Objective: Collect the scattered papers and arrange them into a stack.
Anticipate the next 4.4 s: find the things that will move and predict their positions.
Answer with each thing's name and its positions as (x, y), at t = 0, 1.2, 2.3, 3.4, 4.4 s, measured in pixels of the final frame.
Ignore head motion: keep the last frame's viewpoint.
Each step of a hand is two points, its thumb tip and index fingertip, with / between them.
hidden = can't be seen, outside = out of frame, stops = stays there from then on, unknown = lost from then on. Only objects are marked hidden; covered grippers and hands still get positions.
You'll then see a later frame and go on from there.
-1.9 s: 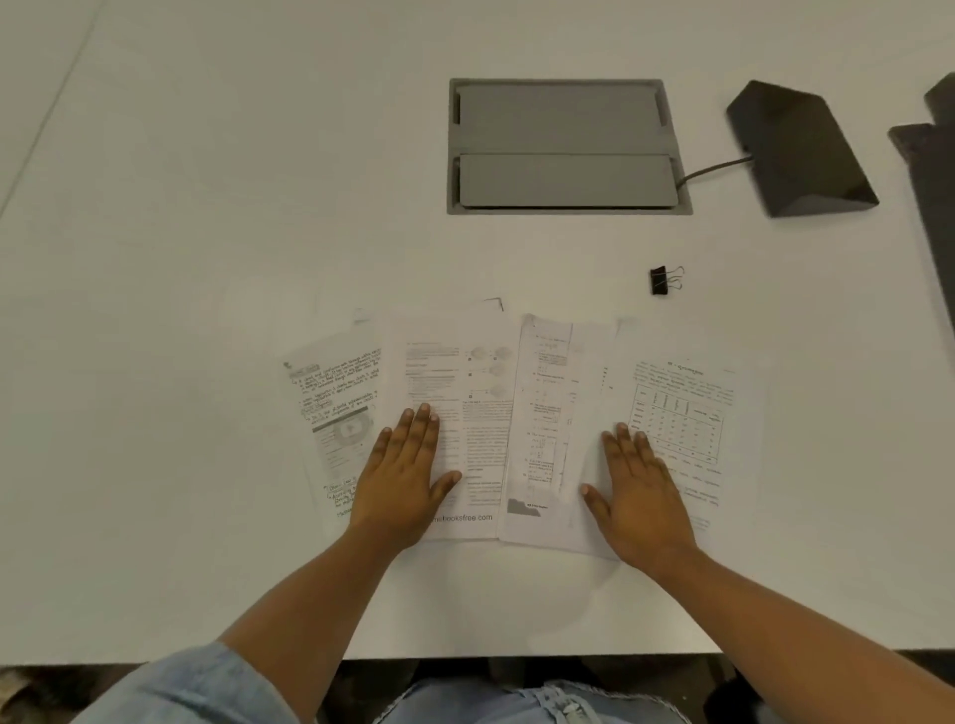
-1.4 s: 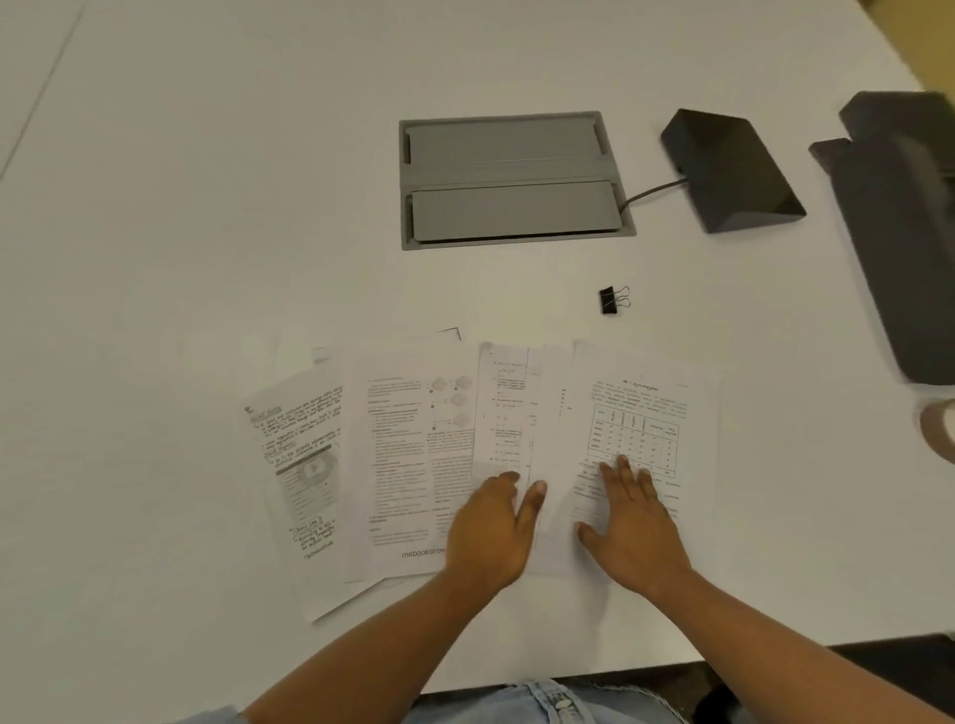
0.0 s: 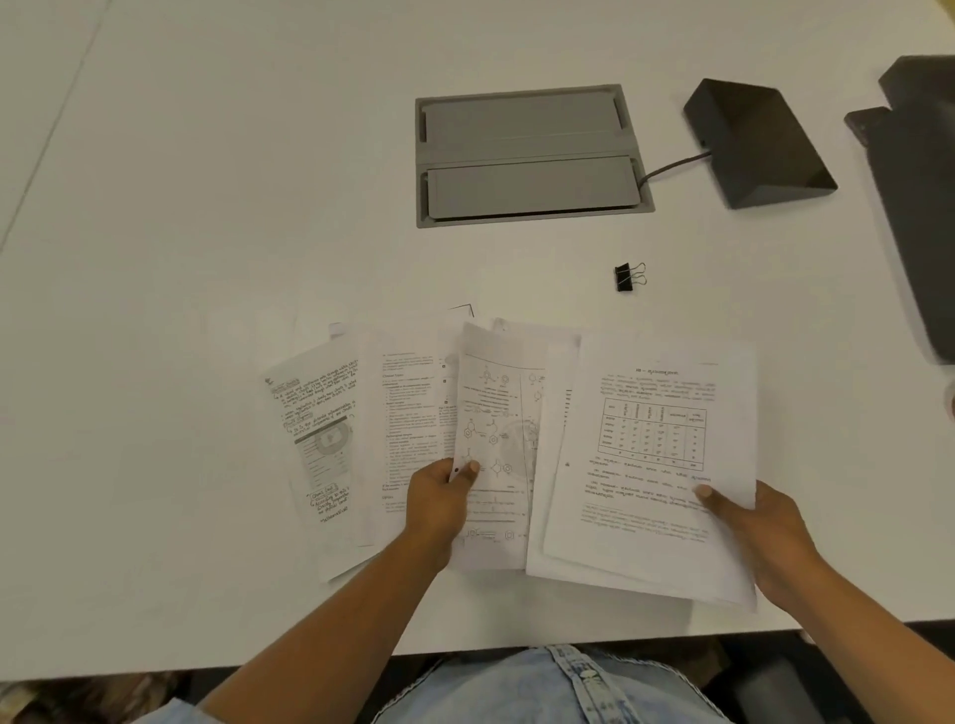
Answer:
printed sheets with a small data table: (651, 463) (593, 428) (585, 438) (584, 418) (593, 412)
textbook sheets with round diagrams: (409, 425) (409, 425) (430, 429) (338, 431) (466, 399)
left hand: (474, 458)/(479, 453) (473, 397)/(492, 429) (410, 489)/(364, 477) (259, 478)/(249, 462) (380, 429)/(374, 417)
right hand: (696, 486)/(700, 477) (640, 491)/(626, 432) (645, 485)/(639, 459) (652, 460)/(641, 439) (576, 437)/(548, 422)

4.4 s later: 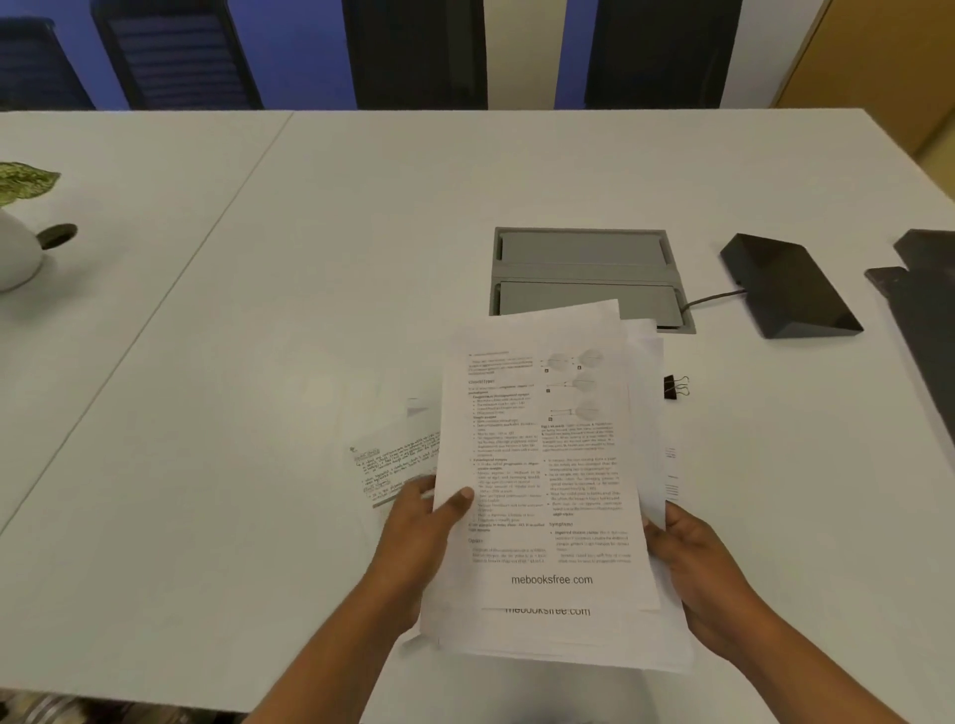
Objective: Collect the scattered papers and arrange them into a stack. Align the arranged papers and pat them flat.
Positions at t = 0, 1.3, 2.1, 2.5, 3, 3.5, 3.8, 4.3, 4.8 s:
textbook sheets with round diagrams: (545, 470) (630, 526) (627, 526) (622, 525) (644, 512) (671, 502) hidden hidden hidden
handwritten note sheets: (395, 460) (457, 511) (473, 508) (480, 512) (439, 487) (515, 472) (553, 478) (566, 480) (571, 432)
left hand: (470, 488)/(462, 477) (426, 559)/(390, 549) (455, 549)/(391, 543) (431, 537)/(411, 542) (375, 523)/(383, 525) (441, 495)/(446, 488) (486, 487)/(472, 478) (513, 495)/(506, 462) (533, 432)/(524, 405)
right hand: (634, 518)/(608, 502) (694, 545)/(697, 552) (705, 559)/(699, 547) (697, 539)/(700, 545) (719, 552)/(713, 532) (674, 526)/(662, 511) (638, 518)/(622, 499) (641, 478)/(617, 482) (610, 443)/(616, 405)

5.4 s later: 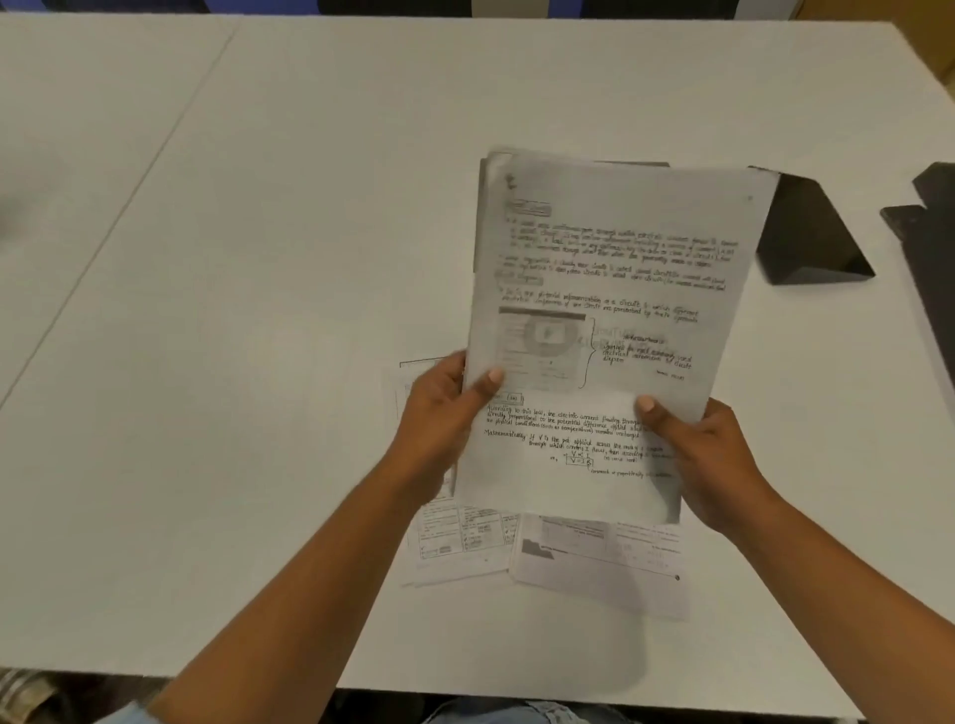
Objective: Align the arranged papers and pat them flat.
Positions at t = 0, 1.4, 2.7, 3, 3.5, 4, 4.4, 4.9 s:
handwritten note sheets: (600, 336) (432, 469) (445, 449) hidden hidden hidden hidden hidden
two-column math question sheets: (603, 560) (614, 483) (582, 434) (564, 422) (526, 422) (443, 451) (413, 449) (413, 450)
single-column exam question sheet: hidden hidden hidden hidden (655, 419) (606, 470) (591, 482) (610, 459)
left hand: (501, 371)/(504, 356) (378, 485)/(385, 472) (466, 467)/(480, 450) (432, 427)/(478, 428) (432, 444)/(446, 432) (355, 471)/(369, 462) (330, 471)/(344, 460) (333, 470)/(348, 459)
right hand: (640, 401)/(627, 386) (657, 534)/(671, 544) (647, 479)/(644, 452) (628, 478)/(617, 453) (636, 465)/(617, 473) (595, 538)/(669, 525) (610, 535)/(672, 531) (668, 492)/(665, 495)

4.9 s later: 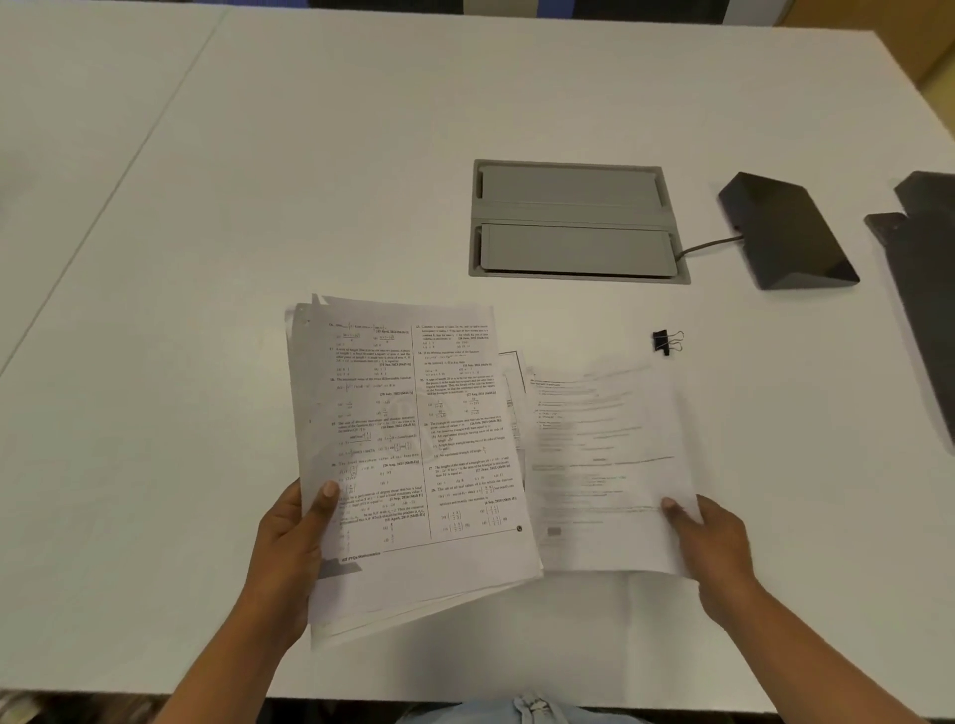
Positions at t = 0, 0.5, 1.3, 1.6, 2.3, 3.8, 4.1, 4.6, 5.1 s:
single-column exam question sheet: (609, 466) (581, 435) (564, 459) (581, 474) (632, 472) (650, 458) (662, 459) (673, 427) hidden
Banking System printed sheets: (423, 431) (423, 431) (423, 431) (423, 431) (451, 463) (456, 465) (418, 447) (526, 426) (557, 453)
left hand: (334, 482)/(348, 470) (410, 478)/(422, 468) (470, 462)/(487, 447) (490, 473)/(507, 464) (470, 517)/(411, 495) (406, 496)/(400, 485) (354, 491)/(360, 482) (430, 451)/(443, 446) (470, 451)/(450, 431)
right hand: (666, 498)/(663, 502) (656, 472)/(643, 459) (607, 513)/(615, 465) (634, 494)/(626, 471) (688, 507)/(680, 488) (706, 488)/(702, 469) (718, 485)/(712, 470) (655, 475)/(641, 464) (639, 473)/(613, 468)

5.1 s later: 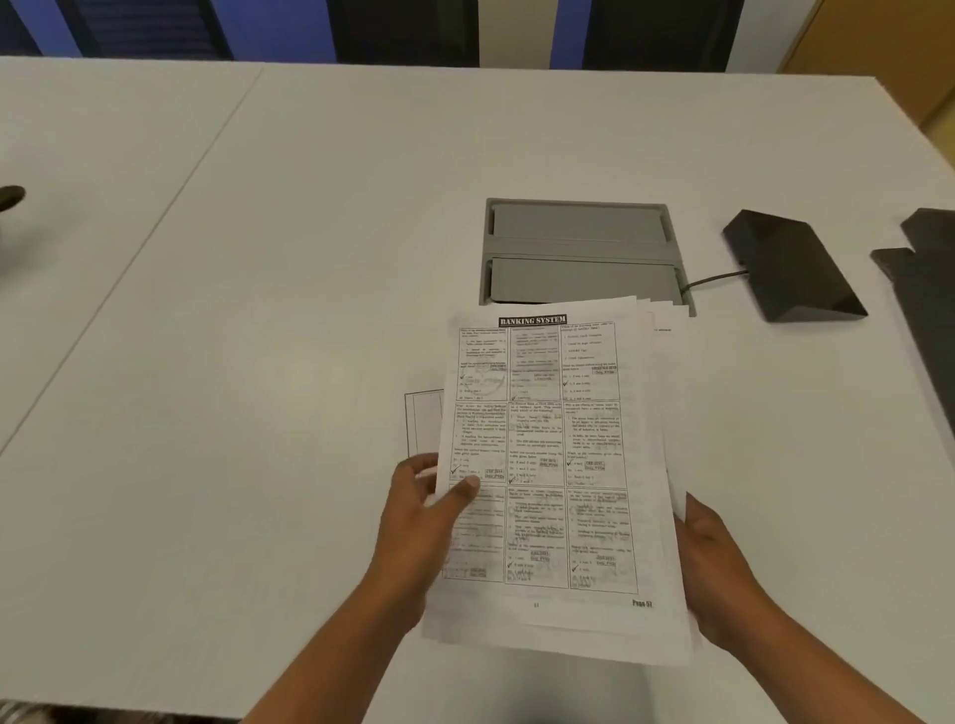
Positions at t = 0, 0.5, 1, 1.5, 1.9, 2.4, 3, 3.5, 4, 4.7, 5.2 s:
Banking System printed sheets: (549, 475) (560, 484) (601, 504) (628, 508) (632, 508) (647, 499) (677, 492) hidden hidden hidden hidden
sheets with a bordered syllabus table: (424, 425) (424, 425) (424, 425) (462, 490) (469, 487) (477, 481) (437, 434) (570, 464) (547, 490) (559, 432) (565, 436)
left hand: (473, 474)/(455, 455) (505, 500)/(499, 471) (466, 496)/(452, 516) (480, 559)/(403, 538) (480, 560)/(411, 532) (430, 543)/(424, 536) (375, 516)/(384, 500) (468, 515)/(477, 501) (470, 454)/(473, 445) (507, 404)/(502, 377) (498, 359)/(505, 416)
right hand: (639, 500)/(612, 494) (651, 491)/(624, 474) (672, 528)/(660, 502) (713, 540)/(702, 518) (717, 543)/(706, 520) (731, 528)/(724, 514) (740, 525)/(732, 496) (663, 482)/(655, 491) (661, 488)/(639, 472) (607, 422)/(611, 384) (623, 430)/(626, 388)

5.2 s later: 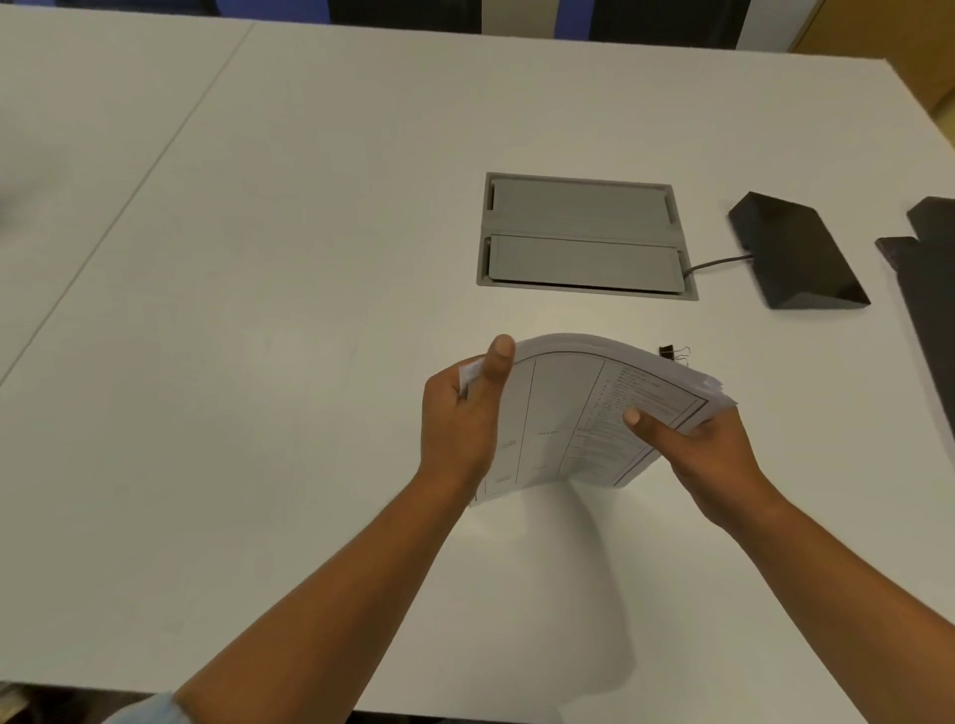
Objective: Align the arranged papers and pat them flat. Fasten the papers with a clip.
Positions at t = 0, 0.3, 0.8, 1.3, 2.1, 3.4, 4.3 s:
sheets with a bordered syllabus table: (575, 415) (579, 418) (574, 410) (578, 391) (592, 380) (598, 368) (561, 428)
left hand: (501, 334)/(505, 396) (481, 344)/(527, 347) (531, 406)/(521, 380) (521, 401)/(521, 400) (537, 389)/(529, 363) (539, 352)/(547, 335) (498, 345)/(507, 336)
right hand: (627, 413)/(632, 369) (634, 415)/(634, 379) (598, 437)/(610, 397) (601, 427)/(614, 394) (615, 416)/(625, 380) (614, 428)/(626, 383) (600, 442)/(585, 435)

